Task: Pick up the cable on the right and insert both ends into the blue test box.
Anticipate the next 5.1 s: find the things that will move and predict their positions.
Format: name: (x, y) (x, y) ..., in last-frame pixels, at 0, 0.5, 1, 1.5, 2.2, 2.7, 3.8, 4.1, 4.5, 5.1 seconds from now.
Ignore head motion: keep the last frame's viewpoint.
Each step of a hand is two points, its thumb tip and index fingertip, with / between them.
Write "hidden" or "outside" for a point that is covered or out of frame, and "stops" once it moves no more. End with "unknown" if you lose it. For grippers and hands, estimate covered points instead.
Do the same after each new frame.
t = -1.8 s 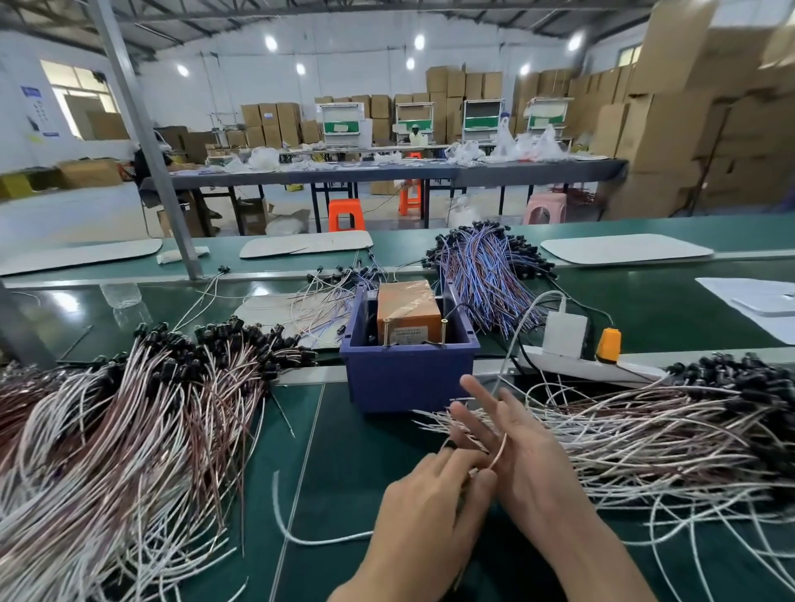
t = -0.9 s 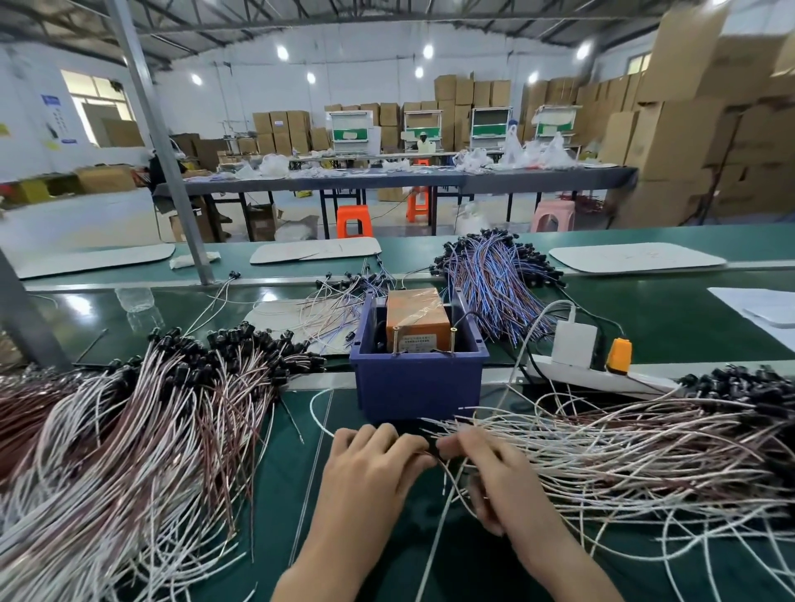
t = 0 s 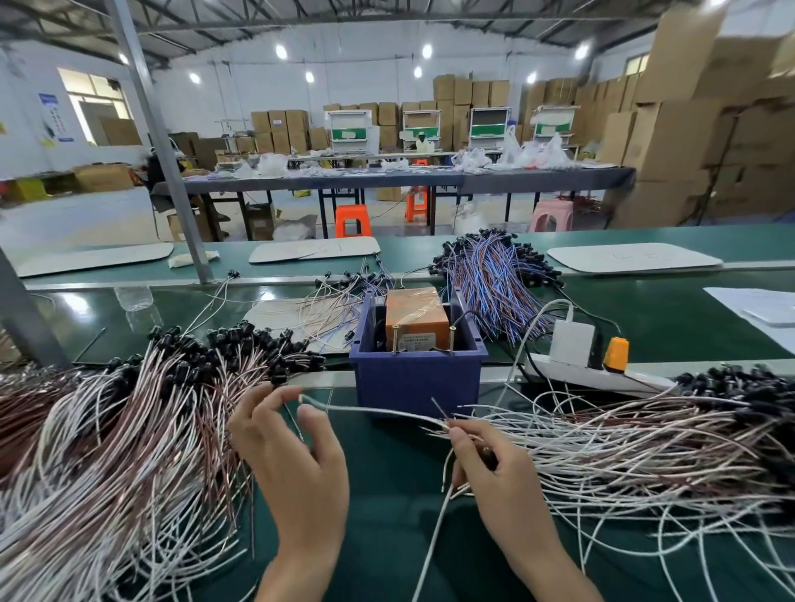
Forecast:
white and brown cable with black socket: (397, 413) (402, 425) (400, 440) (404, 422) (405, 433) (403, 435) (406, 472) (473, 489) (513, 514) (682, 381)
left hand: (305, 406)/(301, 393) (335, 394)/(367, 396) (349, 397)/(359, 383) (338, 376)/(353, 365) (349, 378)/(362, 364) (350, 377)/(365, 365) (332, 408)/(279, 396) (483, 505)/(489, 467) (511, 532)/(498, 525) (651, 387)/(643, 385)
right hand: (451, 431)/(441, 431) (443, 437)/(434, 433) (479, 400)/(465, 399) (469, 384)/(467, 384) (467, 381)/(464, 383) (469, 383)/(466, 377) (497, 409)/(466, 403) (514, 428)/(477, 428) (568, 440)/(514, 442) outside

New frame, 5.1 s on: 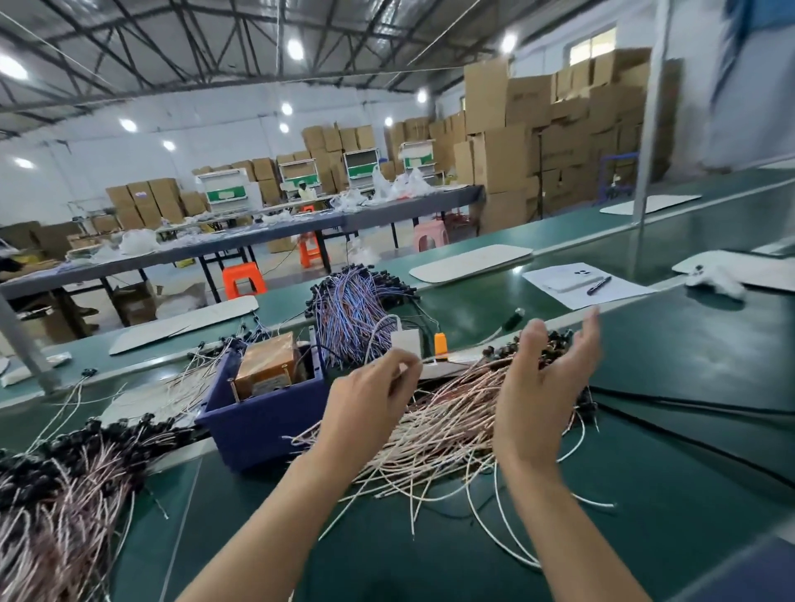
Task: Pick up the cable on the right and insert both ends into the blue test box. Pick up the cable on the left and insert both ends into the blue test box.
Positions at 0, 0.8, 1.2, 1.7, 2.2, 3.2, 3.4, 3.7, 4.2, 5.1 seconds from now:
white and brown cable with black socket: hidden hidden hidden hidden hidden hidden (43, 462) (162, 539) (236, 537) (259, 458)
left hand: (416, 368)/(415, 367) (283, 484)/(296, 466) (255, 484)/(268, 466) (246, 482)/(260, 467) (226, 486)/(241, 469) (67, 471)/(64, 482) (51, 415)/(57, 402) (256, 416)/(262, 403) (316, 466)/(323, 448) (266, 464)/(267, 454)
right hand: (540, 324)/(581, 307) (409, 406)/(399, 376) (449, 387)/(459, 394) (397, 403)/(392, 390) (265, 491)/(242, 482) (265, 491)/(241, 490) (282, 476)/(259, 473) (303, 453)/(277, 458) (294, 443)/(272, 440) (279, 464)/(265, 447)

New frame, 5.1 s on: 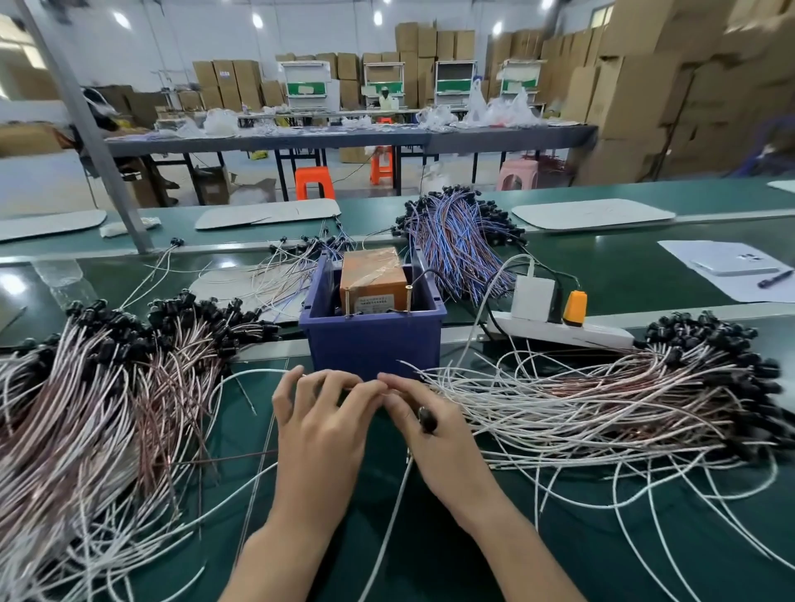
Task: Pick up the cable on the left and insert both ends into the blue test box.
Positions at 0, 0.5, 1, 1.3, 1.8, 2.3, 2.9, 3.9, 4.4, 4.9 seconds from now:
white and brown cable with black socket: (366, 387) (358, 357) (343, 373) (333, 388) (368, 412) (368, 391) (370, 381) (370, 382) (371, 382) (361, 396)
left hand: (374, 396)/(373, 384) (330, 372)/(335, 375) (295, 356)/(316, 344) (270, 360)/(287, 349) (327, 365)/(338, 359) (311, 364)/(322, 350) (312, 354)/(328, 343) (316, 353)/(330, 342) (307, 355)/(322, 348) (275, 375)/(287, 361)
right hand: (389, 400)/(375, 377) (406, 388)/(392, 387) (395, 399)/(382, 406) (391, 398)/(381, 399) (413, 386)/(404, 400) (422, 342)/(414, 350) (420, 334)/(413, 340) (418, 325)/(407, 347) (417, 331)/(409, 342) (468, 368)/(435, 375)

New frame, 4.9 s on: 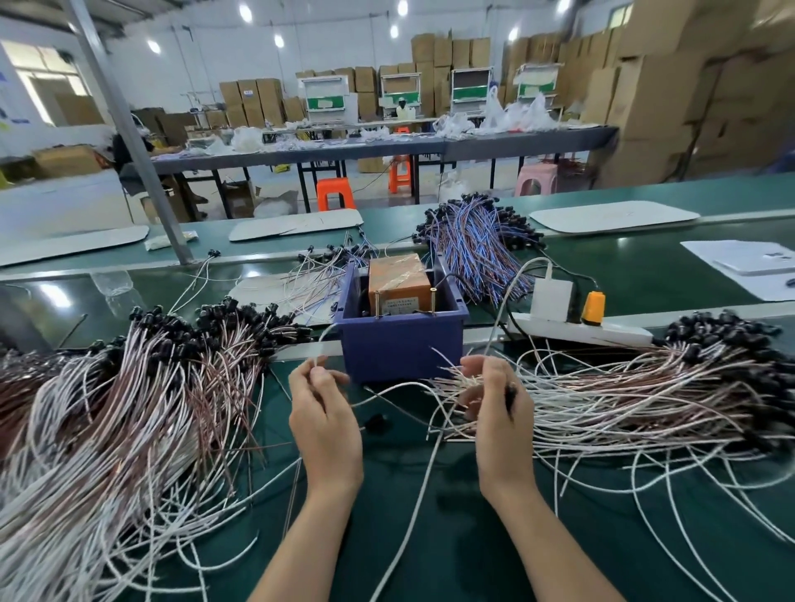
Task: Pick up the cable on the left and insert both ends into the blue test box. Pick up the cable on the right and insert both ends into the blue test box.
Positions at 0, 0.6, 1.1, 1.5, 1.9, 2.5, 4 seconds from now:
white and brown cable with black socket: (391, 389) (408, 418) (451, 413) (458, 402) (487, 302) (546, 367) hidden
white and brown cable with black socket: (286, 469) (286, 469) (286, 469) (286, 469) (286, 469) (286, 469) (399, 450)
left hand: (313, 370)/(324, 357) (294, 385)/(305, 361) (458, 415)/(464, 400) (441, 410)/(442, 405) (457, 325)/(469, 324) (556, 368)/(567, 344) (460, 428)/(446, 429)
right hand: (490, 363)/(459, 369) (513, 368)/(489, 395) (503, 361)/(485, 389) (581, 355)/(555, 367) (552, 353)/(526, 334) (572, 378)/(603, 341) (514, 372)/(490, 369)

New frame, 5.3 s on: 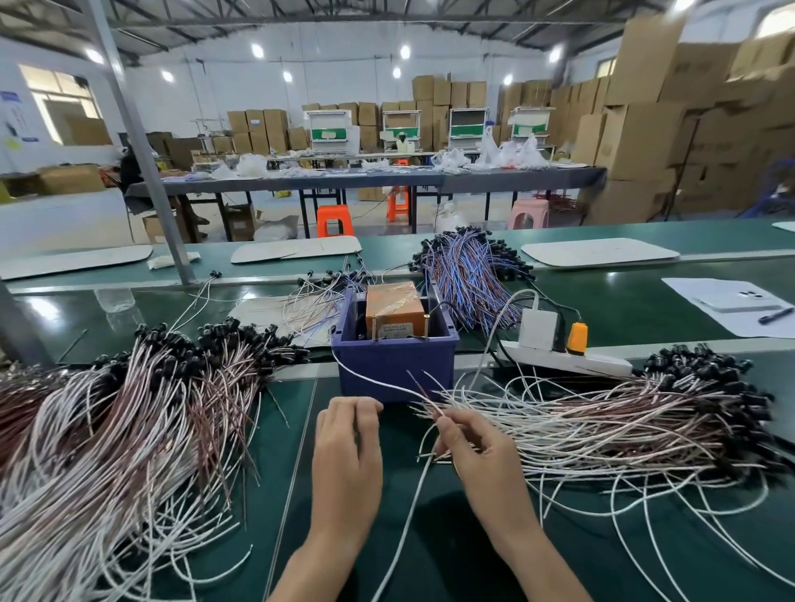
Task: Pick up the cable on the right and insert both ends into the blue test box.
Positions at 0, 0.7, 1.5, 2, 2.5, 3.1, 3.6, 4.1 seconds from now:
white and brown cable with black socket: (395, 387) (380, 428) (377, 428) (373, 424) (370, 455) stops
left hand: (366, 397)/(386, 410) (331, 395)/(340, 396) (332, 401)/(339, 409) (326, 398)/(329, 409) (323, 395)/(327, 407) (321, 385)/(331, 390) (319, 384)/(332, 385) (320, 384)/(334, 384)
right hand: (438, 419)/(431, 418) (420, 437)/(415, 429) (450, 382)/(443, 393) (440, 377)/(432, 386) (444, 374)/(434, 383) (439, 372)/(430, 383) stops

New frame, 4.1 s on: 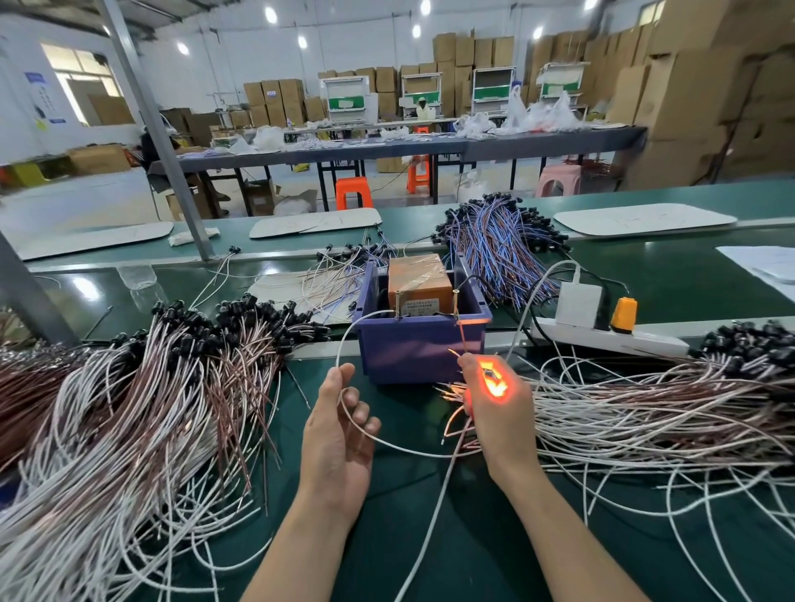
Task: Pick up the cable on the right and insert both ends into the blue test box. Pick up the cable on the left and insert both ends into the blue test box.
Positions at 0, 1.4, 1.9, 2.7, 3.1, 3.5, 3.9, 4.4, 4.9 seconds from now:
white and brown cable with black socket: (397, 448) (422, 468) (476, 448) (664, 311) (552, 403) hidden hidden hidden hidden
left hand: (340, 366)/(355, 366) (342, 381)/(309, 347) (485, 453)/(481, 449) (653, 323)/(645, 317) (546, 416)/(564, 392) (341, 406)/(348, 407) (239, 359)/(233, 366) (225, 357)/(239, 357) (189, 351)/(174, 349)
right hand: (468, 352)/(455, 366) (505, 358)/(456, 384) (581, 349)/(574, 388) (707, 419)/(781, 380) (552, 406)/(551, 360) (379, 414)/(359, 400) (396, 420)/(371, 414) (401, 417)/(375, 417) (405, 415)/(377, 416)

